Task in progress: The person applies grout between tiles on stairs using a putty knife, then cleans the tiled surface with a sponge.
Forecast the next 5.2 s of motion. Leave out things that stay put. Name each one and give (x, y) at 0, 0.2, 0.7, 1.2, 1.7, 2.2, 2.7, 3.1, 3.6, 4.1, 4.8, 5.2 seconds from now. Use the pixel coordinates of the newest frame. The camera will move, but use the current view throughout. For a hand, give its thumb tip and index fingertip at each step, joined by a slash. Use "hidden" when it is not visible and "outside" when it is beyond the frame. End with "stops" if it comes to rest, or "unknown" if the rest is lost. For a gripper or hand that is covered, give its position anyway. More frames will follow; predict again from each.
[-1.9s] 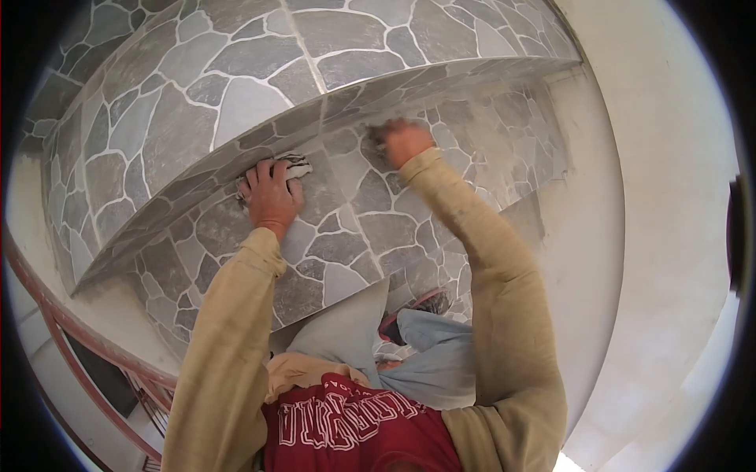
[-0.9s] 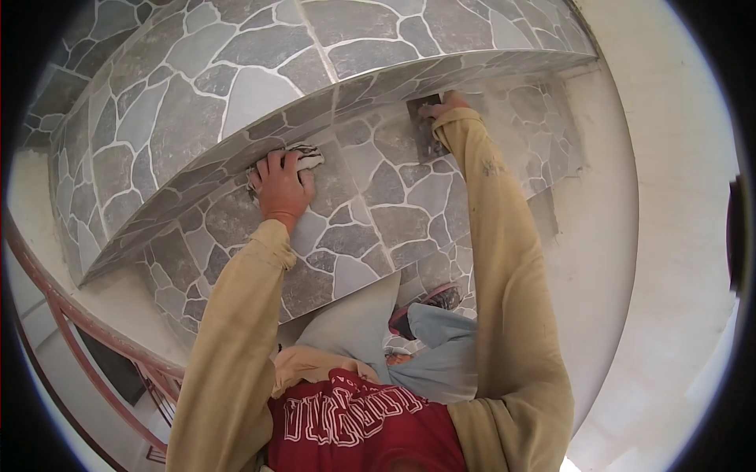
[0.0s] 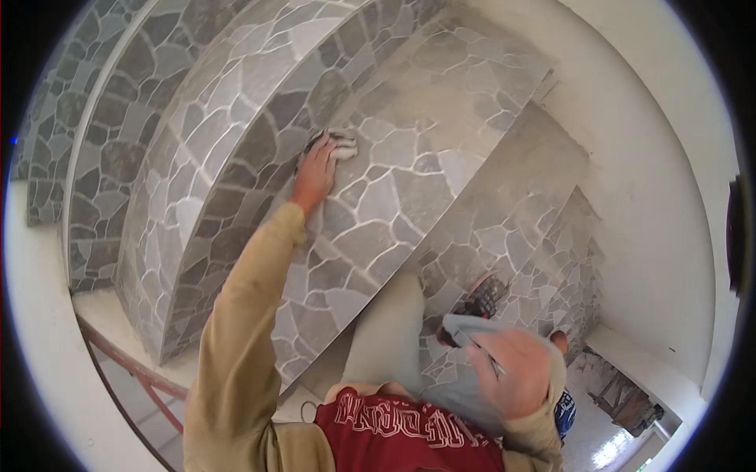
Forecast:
striped black and white rag: (337, 145) (421, 74) (286, 223) (464, 56) (261, 252) (476, 111) (245, 201) (226, 185) (222, 199) (211, 205) (221, 210) (225, 202)
flat metal putty knife: (488, 358) (503, 355) (516, 350) (513, 356) (495, 385) (493, 377) (498, 406) (502, 405) (514, 390) (501, 381) (500, 380) (492, 369)
left hand: (334, 159)/(334, 143) (420, 85)/(431, 72) (284, 228)/(286, 214) (447, 78)/(459, 63) (263, 260)/(260, 247) (453, 136)/(474, 118) (241, 230)/(251, 206) (222, 225)/(233, 193) (225, 233)/(239, 202) (216, 238)/(229, 210) (232, 236)/(240, 215) (233, 230)/(241, 209)
right hand: (471, 353)/(477, 342) (487, 348)/(494, 336) (511, 359)/(520, 348) (509, 364)/(516, 351) (497, 387)/(500, 377) (492, 384)/(496, 370) (477, 400)/(480, 388) (485, 397)/(489, 383) (508, 394)/(507, 372) (493, 382)/(490, 358) stops

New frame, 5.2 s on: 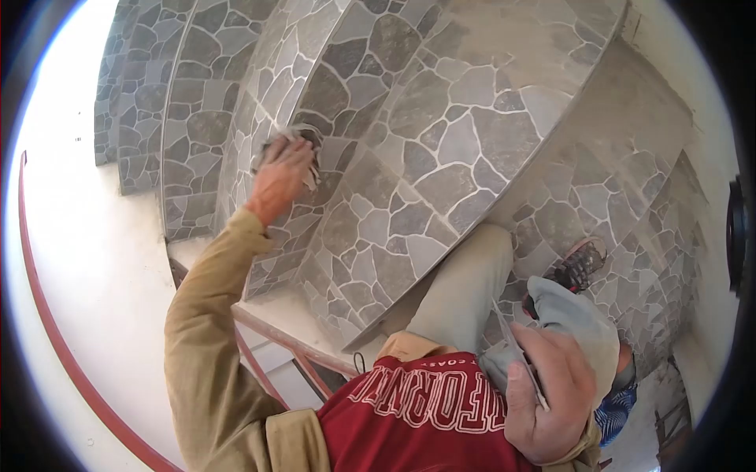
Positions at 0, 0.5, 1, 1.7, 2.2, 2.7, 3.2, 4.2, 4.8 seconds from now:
striped black and white rag: (298, 149) (332, 140) (325, 217) (370, 155) (450, 24) (357, 226) (571, 50) outside (470, 136)
flat metal putty knife: (520, 355) (543, 354) (545, 345) (580, 365) (580, 355) (551, 368) (545, 392) (580, 397) (576, 388)
left hand: (306, 174)/(314, 154) (335, 163)/(342, 146) (326, 229)/(330, 212) (377, 174)/(367, 156) (446, 28)/(445, 23) (363, 238)/(358, 221) (564, 63)/(571, 47) (614, 20)/(616, 9) (464, 154)/(477, 136)
right hand: (516, 369)/(522, 334) (536, 371)/(541, 337) (540, 358)/(546, 321) (573, 372)/(579, 337) (570, 363)/(579, 329) (546, 383)/(554, 351) (540, 399)/(551, 371) (561, 401)/(583, 369) (562, 389)/(573, 359)

